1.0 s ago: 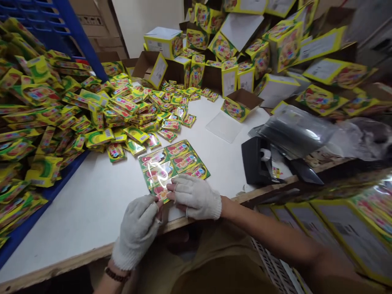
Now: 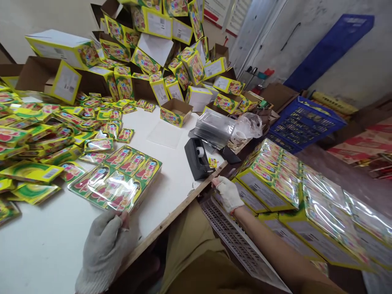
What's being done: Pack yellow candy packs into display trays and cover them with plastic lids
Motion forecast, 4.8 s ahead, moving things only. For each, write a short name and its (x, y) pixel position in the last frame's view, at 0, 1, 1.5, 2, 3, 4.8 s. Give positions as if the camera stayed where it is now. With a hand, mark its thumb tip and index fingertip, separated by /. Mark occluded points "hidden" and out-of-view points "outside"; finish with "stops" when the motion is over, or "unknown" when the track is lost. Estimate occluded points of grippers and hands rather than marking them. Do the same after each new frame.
filled candy tray with clear lid: (119, 180) (120, 179) (122, 178) (126, 178) (130, 173) (132, 174)
right hand: (213, 178)/(213, 183) (138, 199)/(148, 205) (146, 202)/(155, 207) (119, 222)/(112, 200) (211, 165)/(210, 167) (186, 212)/(198, 215)

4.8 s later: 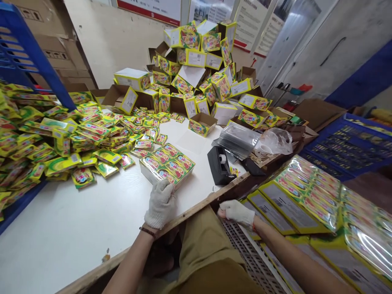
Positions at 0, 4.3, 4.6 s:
left hand: (168, 193)/(174, 193) (163, 213)/(169, 198) (162, 211)/(169, 197)

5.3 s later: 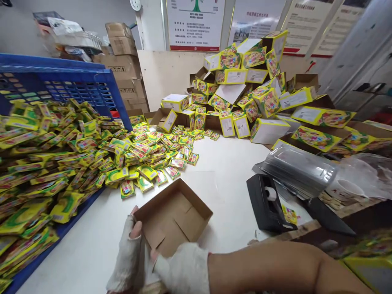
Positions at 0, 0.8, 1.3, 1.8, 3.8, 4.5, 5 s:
open cardboard display tray: (173, 219) (203, 223) stops
stack of yellow candy packs: hidden hidden hidden hidden (108, 278) (119, 285) (109, 268)
left hand: (140, 218)/(136, 206) (113, 193)/(109, 191) (110, 192)/(107, 190) unknown
right hand: (164, 284)/(151, 251) (193, 145)/(196, 143) (144, 142)/(148, 145) (126, 174)/(134, 167) (123, 265)/(113, 255) (128, 269)/(119, 265) (122, 271)/(110, 254)

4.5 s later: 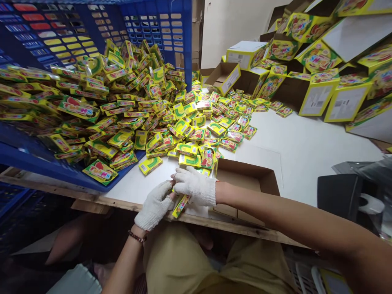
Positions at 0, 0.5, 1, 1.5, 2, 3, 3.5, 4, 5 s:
stack of yellow candy packs: (179, 203) (173, 190) (172, 191) (242, 191) (226, 209) (233, 210) stops
stack of yellow candy packs: hidden hidden hidden hidden hidden (223, 151) (218, 141) (242, 139) (224, 152)
yellow candy pack: hidden hidden hidden hidden hidden (193, 162) (198, 166) (193, 175) (184, 169)
left hand: (174, 192)/(177, 180) (180, 199)/(163, 175) (179, 194)/(173, 183) (209, 189)/(203, 175) (221, 203)/(215, 188) (183, 166)/(191, 158) (198, 167)/(198, 161) (195, 177)/(196, 169) (182, 165)/(187, 164)
right hand: (184, 196)/(178, 191) (180, 195)/(171, 181) (176, 189)/(167, 181) (242, 189)/(239, 170) (232, 211)/(230, 202) (229, 150)/(220, 146) (217, 138)/(214, 136) (241, 138)/(237, 137) (224, 148)/(220, 147)

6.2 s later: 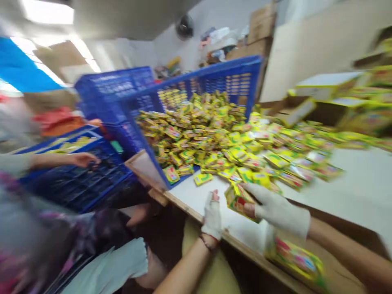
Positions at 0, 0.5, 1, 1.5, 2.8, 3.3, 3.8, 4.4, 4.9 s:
stack of yellow candy packs: (242, 201) (301, 228) (290, 225) (292, 220) stops
stack of yellow candy packs: hidden hidden hidden (283, 184) (236, 202) (229, 190) (224, 198) (323, 198) (307, 216)
yellow candy pack: hidden (257, 194) (257, 194) (260, 171) hidden hidden hidden hidden hidden
left hand: (217, 192)/(220, 190) (276, 218)/(272, 208) (255, 202)/(250, 188) (263, 182)/(257, 168) (215, 179)/(212, 175) (215, 181)/(222, 180) unknown
right hand: (246, 205)/(240, 198) (291, 220)/(303, 231) (282, 221)/(288, 227) (298, 184)/(293, 177) (245, 208)/(240, 200) (227, 189)/(231, 189) (232, 213)/(225, 188) (330, 196)/(315, 184) (312, 219)/(304, 204)

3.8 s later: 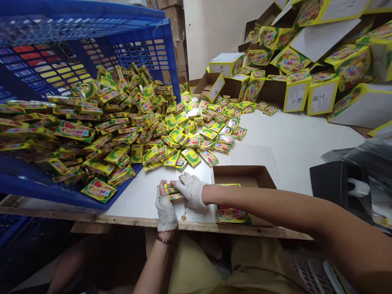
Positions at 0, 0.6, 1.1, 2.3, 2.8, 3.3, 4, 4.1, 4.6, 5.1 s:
stack of yellow candy packs: (174, 192) (239, 161) (234, 178) (229, 176) (223, 174) (219, 174) (220, 174) (215, 175) (218, 176) (223, 175)
right hand: (185, 203)/(172, 181) (244, 158)/(235, 151) (238, 179)/(232, 168) (230, 173)/(233, 172) (228, 173)/(228, 173) (218, 177)/(228, 173) (220, 180)/(225, 169) (217, 181)/(218, 175) (229, 174)/(225, 173) (233, 179)/(234, 176)

